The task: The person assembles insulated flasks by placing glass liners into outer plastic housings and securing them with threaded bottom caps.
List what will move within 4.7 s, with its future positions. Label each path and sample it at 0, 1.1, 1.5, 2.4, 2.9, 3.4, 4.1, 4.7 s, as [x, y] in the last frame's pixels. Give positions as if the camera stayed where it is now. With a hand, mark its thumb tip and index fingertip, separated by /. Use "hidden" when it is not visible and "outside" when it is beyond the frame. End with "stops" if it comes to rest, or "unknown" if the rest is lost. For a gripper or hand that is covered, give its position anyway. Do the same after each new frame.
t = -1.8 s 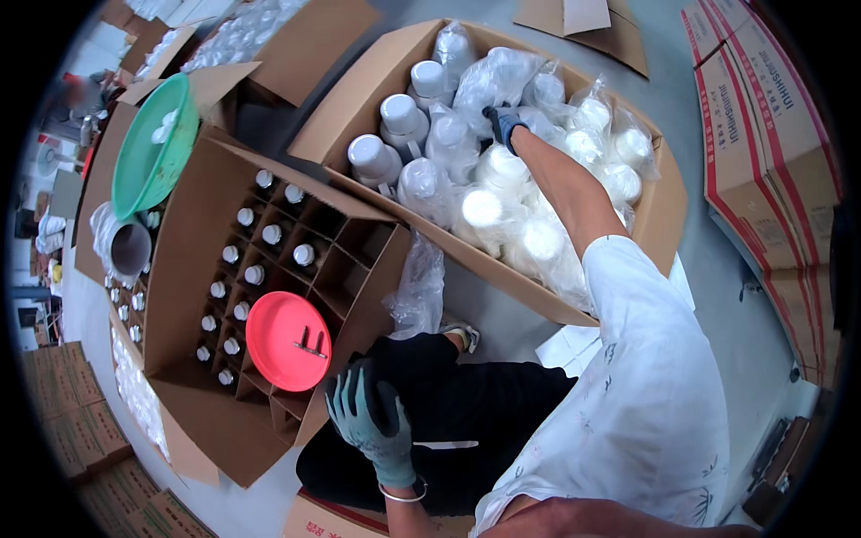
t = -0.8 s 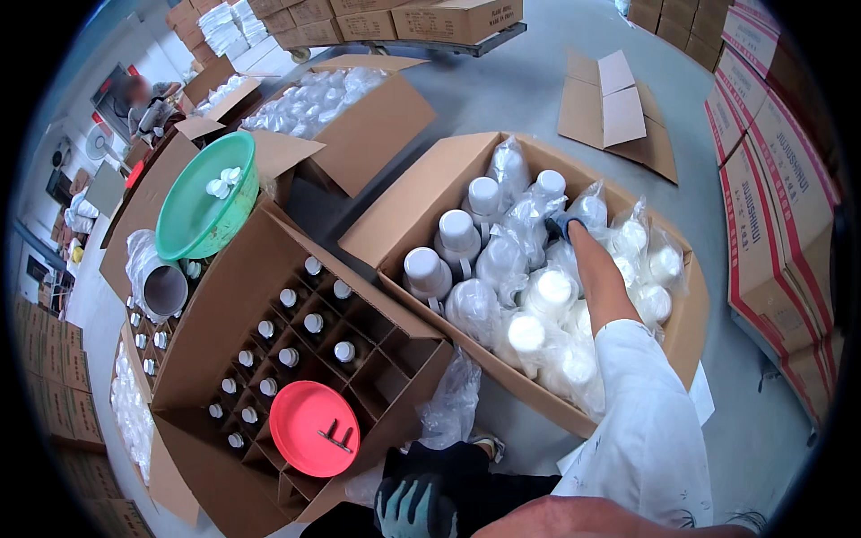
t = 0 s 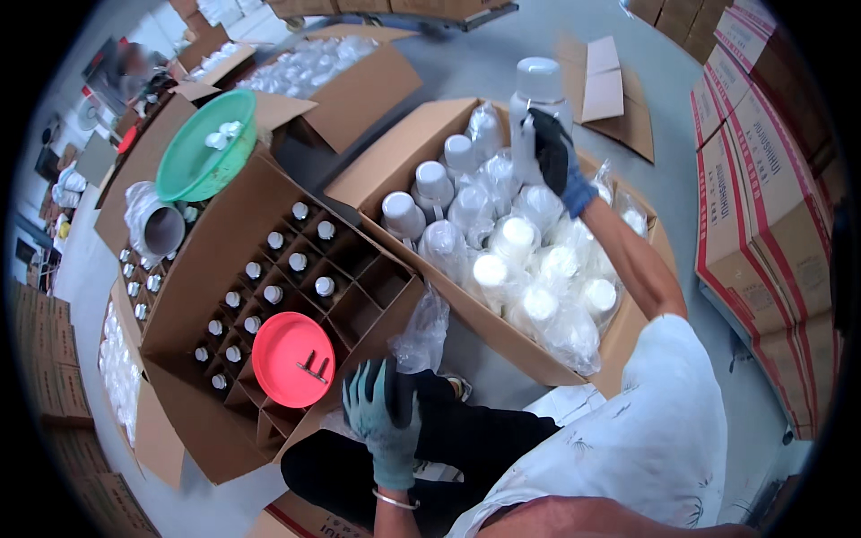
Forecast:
white flask housing: [541, 137] [454, 469] [360, 484] [437, 507] [436, 503] [422, 498] stops
white cup lid: [538, 78] [538, 231] [534, 274] stops
white bottom cap with black plug: hidden hidden hidden [390, 482] [345, 470] [286, 419] [321, 344] [306, 359]
left hand: [408, 388]/[392, 364] [450, 490]/[447, 474] [388, 497]/[377, 480] [360, 516]/[354, 483] [389, 511]/[352, 481] [279, 430]/[265, 410] [337, 406]/[307, 383] [324, 395]/[292, 377]
right hand: [539, 128]/[532, 115] [517, 287]/[527, 258] [437, 465]/[398, 447] [426, 453]/[404, 443] [389, 510]/[354, 502] [289, 432]/[246, 410] [315, 352]/[309, 333] [326, 279]/[316, 255]

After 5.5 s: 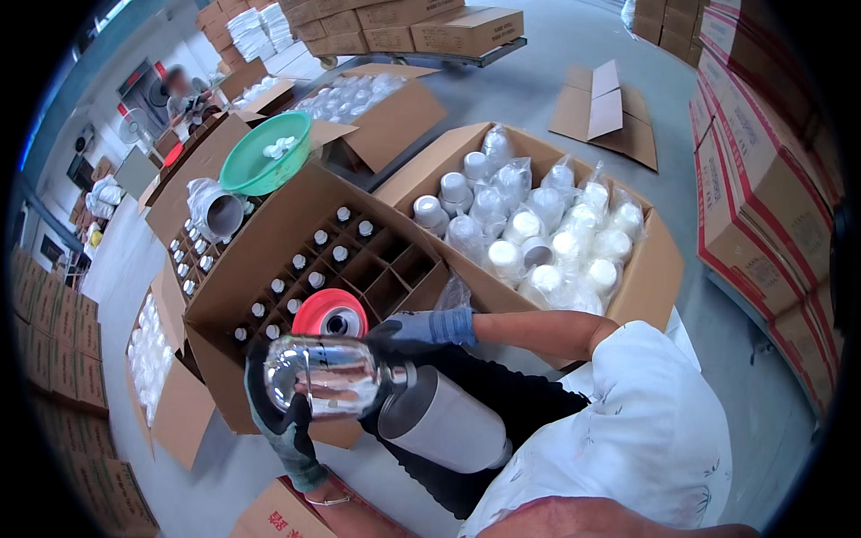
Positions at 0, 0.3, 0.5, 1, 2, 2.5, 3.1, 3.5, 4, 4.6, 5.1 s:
white flask housing: [444, 422] [439, 454] [446, 483] [382, 464] [413, 397] [344, 392] [435, 438] [447, 433] [432, 434] stops
white bottom cap with black plug: [339, 324] [339, 324] [339, 324] [339, 324] [339, 324] [339, 324] [339, 324] [339, 324] [316, 326] [325, 337] [326, 373]
silver glass liner: [327, 378] [357, 463] [360, 458] [371, 441] [392, 369] [407, 327] [422, 393] [429, 423] [413, 428] stops
left hand: [306, 392]/[251, 356] [365, 462]/[325, 437] [375, 452]/[338, 433] [383, 423]/[346, 402] [429, 416]/[407, 404] [312, 426]/[301, 412] [408, 439]/[403, 418] [439, 430]/[425, 431] [389, 416]/[361, 403] [364, 366]/[327, 334] [358, 383]/[301, 353]
right hand: [375, 348]/[364, 347] [476, 401]/[448, 380] [474, 443]/[443, 419] [409, 481]/[323, 432] [346, 411]/[283, 344] [413, 384]/[367, 309] [480, 408]/[468, 396] [340, 335]/[341, 329] [331, 338]/[301, 328] [330, 334]/[306, 339] [354, 366]/[322, 382]

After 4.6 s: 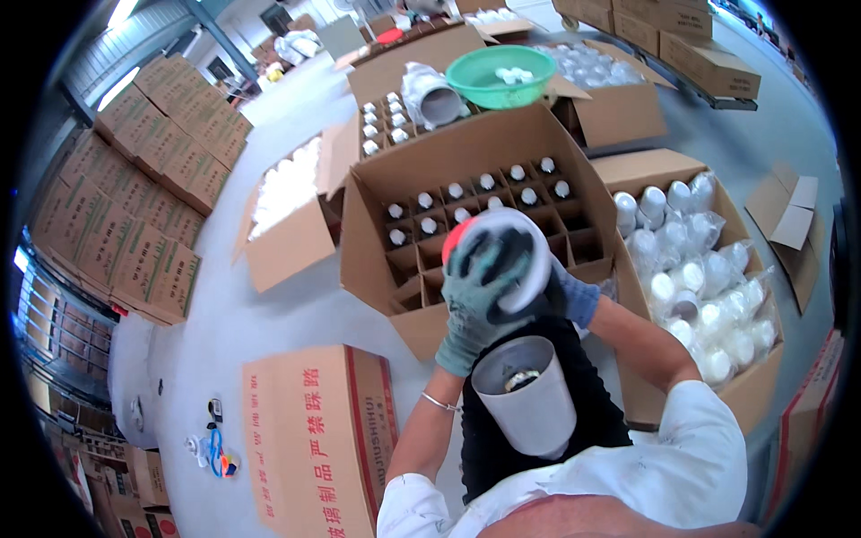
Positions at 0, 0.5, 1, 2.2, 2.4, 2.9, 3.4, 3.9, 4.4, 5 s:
white flask housing: [526, 397] [526, 397] [526, 397] [551, 418] [562, 429] [558, 426] [566, 352] [554, 349] [558, 329] [440, 388]
white bottom cap with black plug: [506, 260] [489, 290] [478, 241] [569, 389] [600, 401] [603, 411] [628, 351] [613, 332] [611, 314] [461, 351]
left hand: [523, 304]/[518, 257] [516, 314]/[487, 258] [503, 278]/[483, 239] [492, 375]/[497, 356] [520, 413]/[521, 398] [517, 404]/[519, 392] [539, 371]/[548, 347] [523, 336]/[526, 313] [510, 330]/[513, 308] [381, 368]/[389, 359]
right hand: [512, 260]/[485, 251] [510, 299]/[478, 294] [491, 235]/[473, 222] [559, 389]/[535, 351] [604, 386]/[591, 360] [597, 413]/[584, 363] [596, 360]/[601, 313] [605, 317]/[595, 281] [602, 297]/[587, 269] [513, 277]/[517, 271]

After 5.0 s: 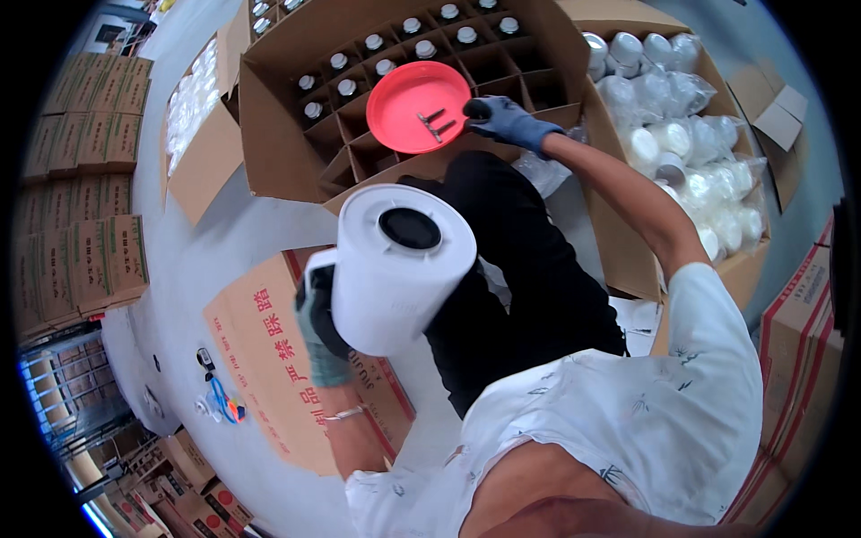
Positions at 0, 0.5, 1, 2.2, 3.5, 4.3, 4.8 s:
white flask housing: [393, 282] [380, 280] [392, 267] [394, 260] [390, 283] [408, 192] [393, 257]
white cup lid: [670, 169] [670, 169] [670, 169] [670, 169] [670, 169] [535, 119] [526, 181]
white bottom cap with black plug: [408, 231] [393, 240] [410, 222] [406, 213] [344, 216] hidden hidden
silver glass liner: hidden hidden hidden hidden [423, 373] [507, 173] hidden
two-pronged metal key: [435, 125] [427, 107] hidden [415, 174] [459, 86] [437, 108] [437, 108]
left hand: [315, 280]/[323, 263] [326, 283]/[336, 269] [351, 233]/[370, 221] [336, 247]/[343, 234] [369, 331]/[360, 307] [458, 256]/[441, 225] [441, 281]/[422, 256]
right hand: [462, 124]/[466, 116] [430, 107]/[424, 101] [453, 219]/[411, 235] [438, 204]/[389, 168] [453, 91]/[459, 93] [556, 167]/[581, 131] [509, 183]/[494, 114]

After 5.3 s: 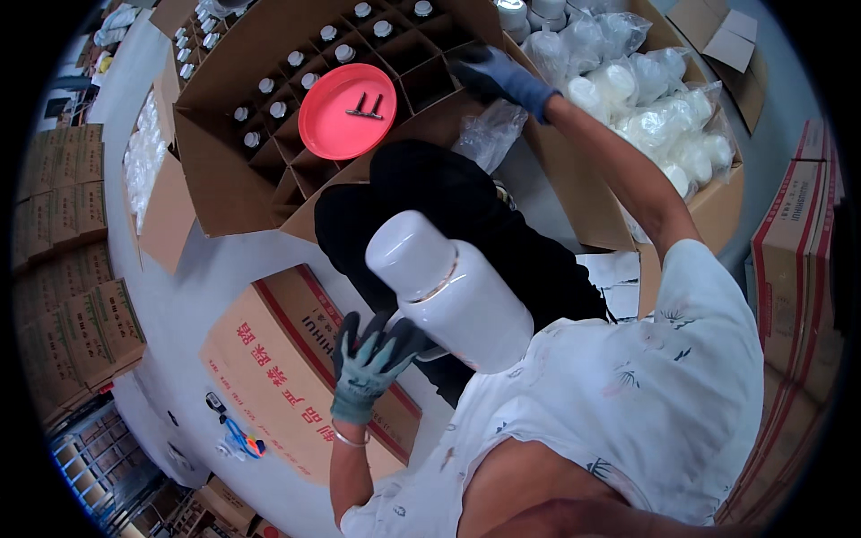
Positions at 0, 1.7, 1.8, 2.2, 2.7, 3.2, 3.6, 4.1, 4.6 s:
white flask housing: [464, 307] [484, 310] [481, 310] [478, 294] [668, 36] [629, 14] [623, 16] [638, 22] hidden
white cup lid: [409, 253] [444, 236] [436, 237] [428, 269] hidden hidden hidden hidden hidden
clear plastic bag: hidden [429, 231] [441, 240] [456, 264] [673, 26] [631, 2] [621, 6] [640, 15] hidden
white flask housing: [515, 27] [515, 27] [515, 27] [515, 27] [515, 27] [515, 27] [515, 27] [515, 27] outside
white cup lid: [511, 11] [511, 11] [511, 11] [511, 11] [511, 11] [511, 11] [511, 11] [511, 11] outside
left hand: [383, 341]/[392, 327] [430, 350]/[409, 328] [436, 354]/[415, 331] [547, 396]/[554, 365] [492, 301]/[503, 263] [472, 140]/[470, 114] [454, 147]/[456, 127] [448, 142]/[445, 126] [462, 107]/[431, 58]
right hand: [446, 82]/[440, 75] [545, 289]/[531, 281] [550, 302]/[536, 296] [522, 320]/[509, 255] [703, 25]/[699, 21] [631, 22]/[644, 23] [612, 16]/[619, 10] [510, 17]/outside outside

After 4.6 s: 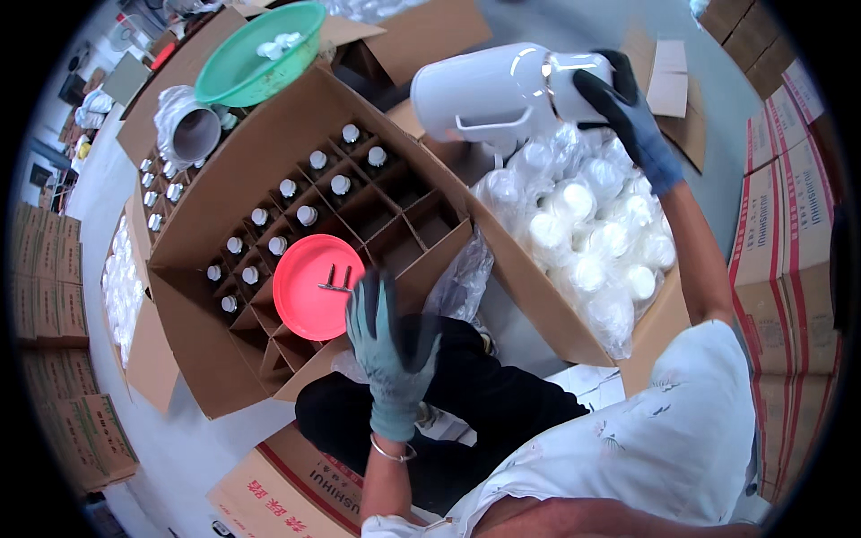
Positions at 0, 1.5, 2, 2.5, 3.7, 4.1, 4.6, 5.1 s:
white flask housing: [484, 94] [427, 421] [447, 458] stops
white cup lid: [581, 87] [603, 249] [603, 249] [603, 249] hidden hidden hidden hidden
white bottom cap with black plug: hidden [392, 376] [433, 455] [433, 455] [289, 391] [403, 237] [364, 269] [364, 269]
silver glass liner: [377, 157] [377, 157] [377, 157] [377, 157] [377, 157] [377, 157] [375, 157] [337, 164]
left hand: [431, 322]/[393, 280] [373, 441]/[351, 414] [367, 512]/[376, 486] [377, 507]/[373, 479] [363, 386]/[326, 353] [370, 344]/[344, 318] [368, 343]/[344, 313] [358, 326]/[331, 295]
right hand: [580, 75]/[583, 62] [471, 398]/[417, 355] [483, 371]/[464, 355] [482, 371]/[466, 346] [335, 326]/[305, 312] [398, 236]/[403, 215] [373, 164]/[370, 141] [361, 160]/[359, 132]

